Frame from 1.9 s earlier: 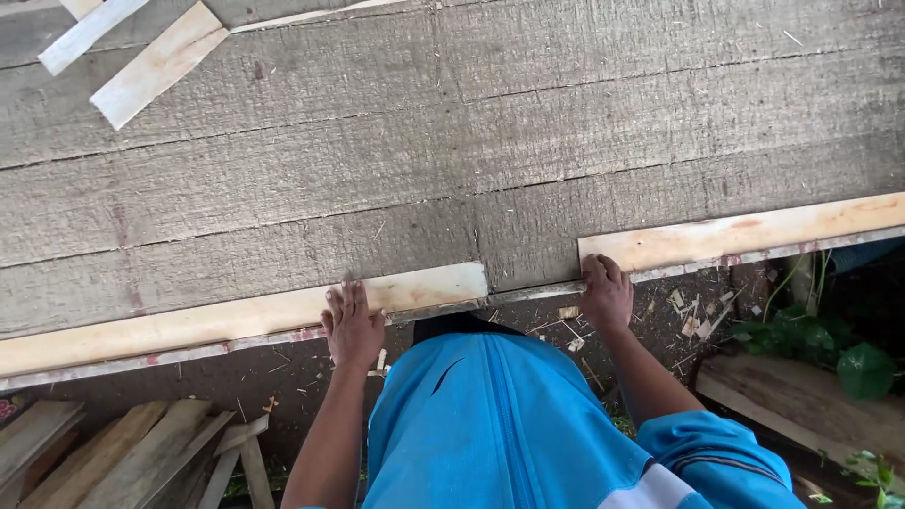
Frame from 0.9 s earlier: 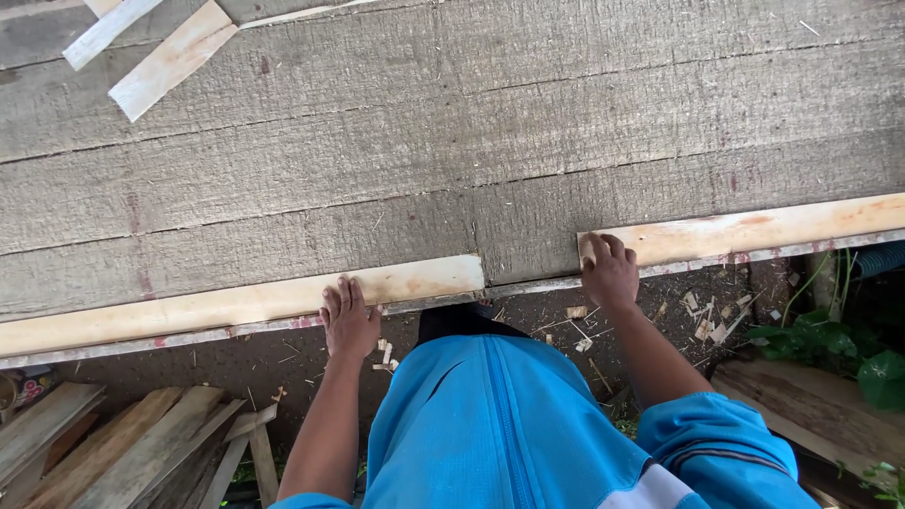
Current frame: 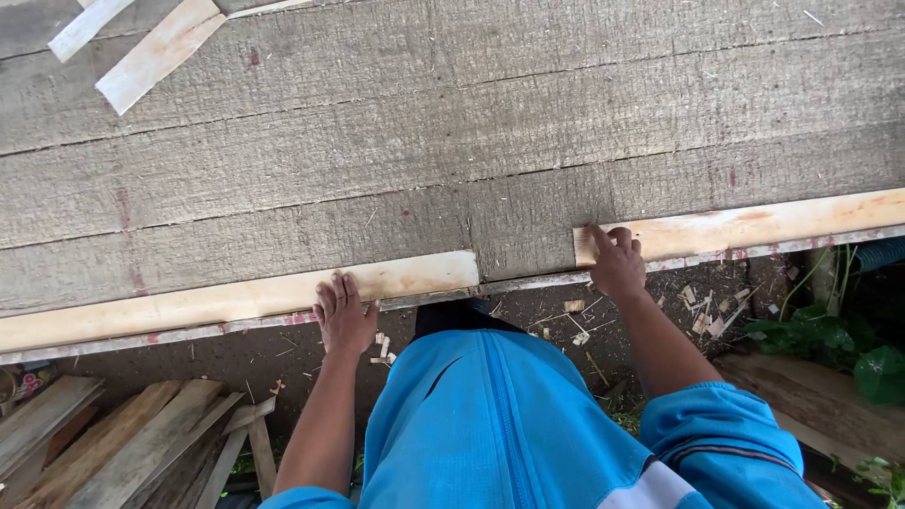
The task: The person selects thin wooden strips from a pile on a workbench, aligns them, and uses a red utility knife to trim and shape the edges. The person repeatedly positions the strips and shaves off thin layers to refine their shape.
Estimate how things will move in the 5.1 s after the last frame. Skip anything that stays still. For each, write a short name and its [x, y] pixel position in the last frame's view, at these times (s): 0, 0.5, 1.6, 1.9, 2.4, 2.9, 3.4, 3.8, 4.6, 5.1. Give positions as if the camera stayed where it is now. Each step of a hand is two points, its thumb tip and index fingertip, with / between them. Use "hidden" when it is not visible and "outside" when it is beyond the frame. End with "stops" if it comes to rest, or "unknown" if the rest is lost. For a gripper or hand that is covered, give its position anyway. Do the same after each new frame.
left hand: [378, 299]/[347, 275] [375, 297]/[345, 276] [378, 298]/[345, 273] [379, 300]/[348, 271] [367, 300]/[347, 273] [273, 315]/[271, 291] [136, 340]/[135, 319] [61, 312]/[58, 293] outside outside
right hand: [597, 257]/[591, 227] [592, 262]/[588, 228] [598, 255]/[596, 222] [597, 255]/[594, 226] [513, 245]/[514, 217] [351, 250]/[347, 216] [327, 241]/[340, 213] [220, 201]/[250, 196] outside/[5, 107] outside

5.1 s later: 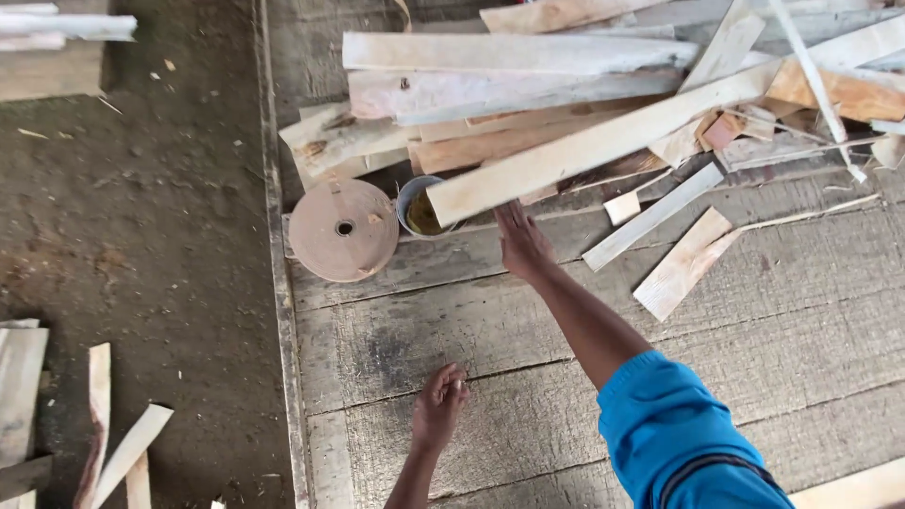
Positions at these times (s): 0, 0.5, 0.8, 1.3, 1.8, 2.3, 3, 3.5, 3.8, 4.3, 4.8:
long pale wooden strip: [676, 112] [676, 112] [676, 112] [660, 104] [688, 113] [661, 200] [669, 201] [746, 224] [829, 311] [800, 353] [762, 337]
red utility knife: hidden [516, 182] [512, 219] [508, 200] [525, 255] [569, 391] outside outside outside outside outside
left hand: [456, 383]/[455, 365] [452, 382]/[457, 367] [453, 382]/[456, 365] [450, 380]/[452, 365] [452, 372]/[455, 363] [469, 414]/[519, 402] [549, 492]/[542, 469] [597, 498]/[588, 478] [612, 497]/[600, 480] [628, 501]/[621, 483] [678, 464]/[669, 431]
right hand: [507, 241]/[496, 203] [508, 224]/[486, 196] [507, 231]/[512, 214] [503, 161]/[511, 172] [520, 222]/[519, 223] [576, 348]/[547, 340] [641, 487]/[639, 479] outside/[731, 505] [714, 502]/outside outside outside

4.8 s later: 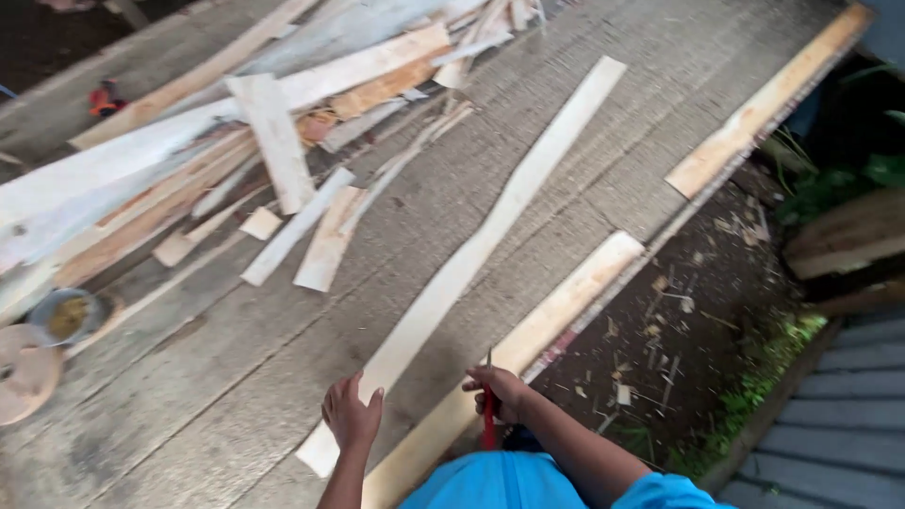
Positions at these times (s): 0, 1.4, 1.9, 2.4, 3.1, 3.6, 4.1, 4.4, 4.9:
long pale wooden strip: [478, 250] [509, 202] [523, 222] [525, 280] [534, 276] [542, 304] [550, 314] [557, 314] [592, 275]
red utility knife: [489, 407] [683, 228] [679, 210] [699, 180] [703, 178] [704, 188] [715, 191] [722, 187] [730, 175]
left hand: [381, 394]/[362, 374] [552, 194]/[527, 172] [555, 205]/[536, 180] [576, 275]/[547, 243] [587, 259]/[569, 228] [602, 277]/[583, 248] [612, 278]/[595, 251] [616, 270]/[602, 249] [631, 250]/[615, 235]
right hand: [470, 371]/[469, 376] [665, 209]/[659, 211] [664, 189]/[658, 194] [688, 165]/[689, 166] [683, 172]/[678, 171] [687, 184]/[680, 179] [700, 184]/[694, 180] [707, 180]/[702, 177] [708, 169]/[710, 171]

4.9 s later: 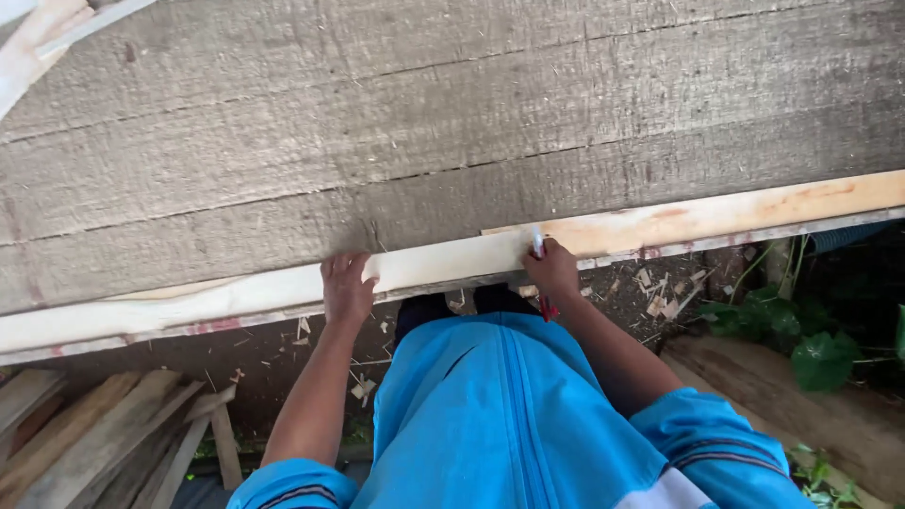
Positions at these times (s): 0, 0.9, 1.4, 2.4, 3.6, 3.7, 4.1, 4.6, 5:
long pale wooden strip: [247, 294] [249, 297] [343, 278] [392, 270] [388, 271] [391, 273] [379, 276] stops
red utility knife: [543, 276] [553, 271] [660, 255] [693, 257] [586, 243] stops
left hand: [372, 279]/[365, 254] [420, 278]/[397, 251] [458, 273]/[450, 243] [493, 264]/[488, 237] [501, 287]/[497, 263] [495, 291]/[490, 269] [472, 284]/[472, 267] [465, 277]/[465, 253] [490, 277]/[466, 255]
right hand: [524, 253]/[537, 253] [534, 253]/[546, 253] [639, 237]/[652, 239] [684, 234]/[693, 236] [577, 248]/[575, 220] [573, 251]/[570, 220] [571, 251]/[573, 214] [570, 252]/[568, 222] [579, 250]/[574, 222]

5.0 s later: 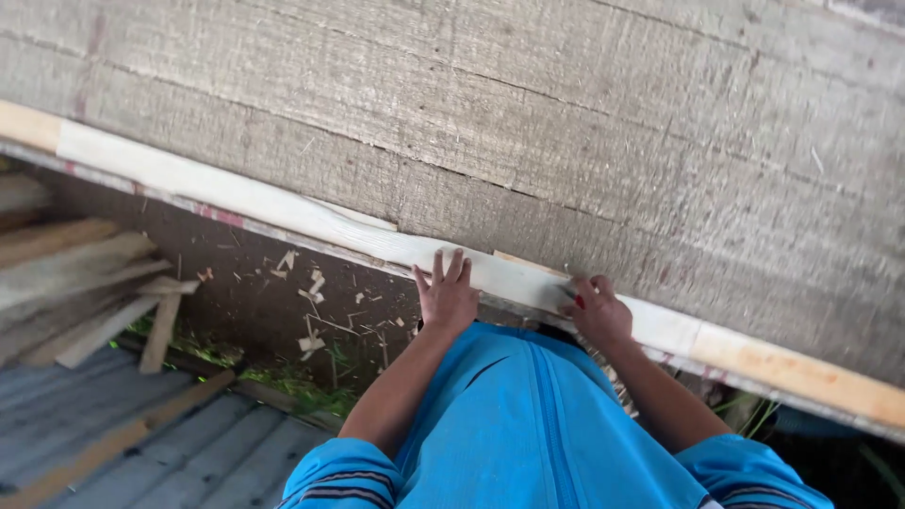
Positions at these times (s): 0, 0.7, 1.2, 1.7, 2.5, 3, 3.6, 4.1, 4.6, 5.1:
long pale wooden strip: [379, 243] [456, 264] [449, 262] [460, 257] [442, 257] [450, 258] [446, 251] stops
red utility knife: [580, 301] [681, 300] [750, 324] [732, 327] [624, 286] [615, 284] hidden hidden hidden hidden
left hand: [479, 291]/[467, 263] [546, 301]/[492, 279] [553, 299]/[495, 277] [556, 297]/[497, 276] [549, 298]/[490, 274] [566, 299]/[496, 273] stops
right hand: [567, 310]/[576, 283] [647, 290]/[653, 283] [718, 315]/[721, 304] [714, 330]/[716, 320] [623, 300]/[629, 293] [616, 297]/[622, 289] [532, 265]/[533, 258] [528, 265]/[526, 254] stops

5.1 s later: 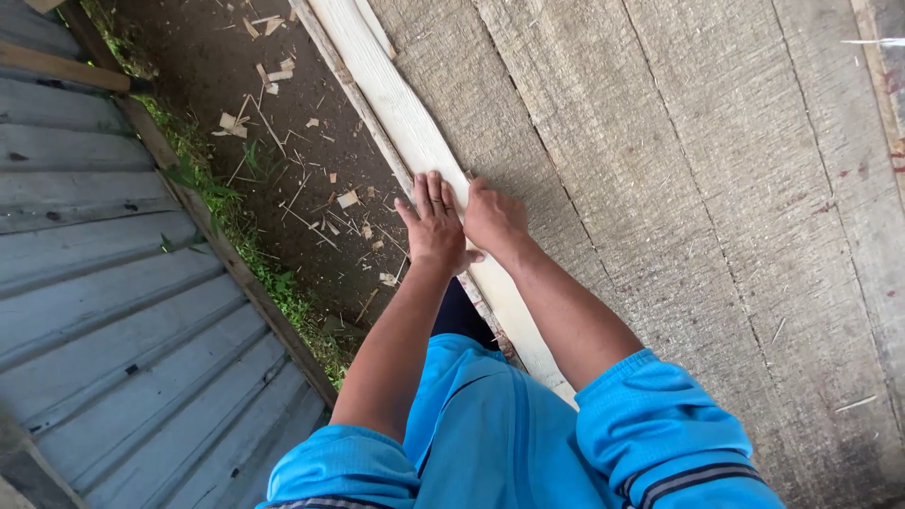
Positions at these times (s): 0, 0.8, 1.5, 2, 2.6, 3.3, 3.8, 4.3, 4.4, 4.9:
right hand: [476, 205]/[479, 199] [486, 218]/[489, 208] [502, 246]/[503, 240] [517, 267]/[523, 262] [477, 207]/[484, 199] [500, 241]/[502, 233] [514, 269]/[518, 261] [529, 300]/[533, 295] [532, 308]/[535, 302] [548, 336]/[552, 331]

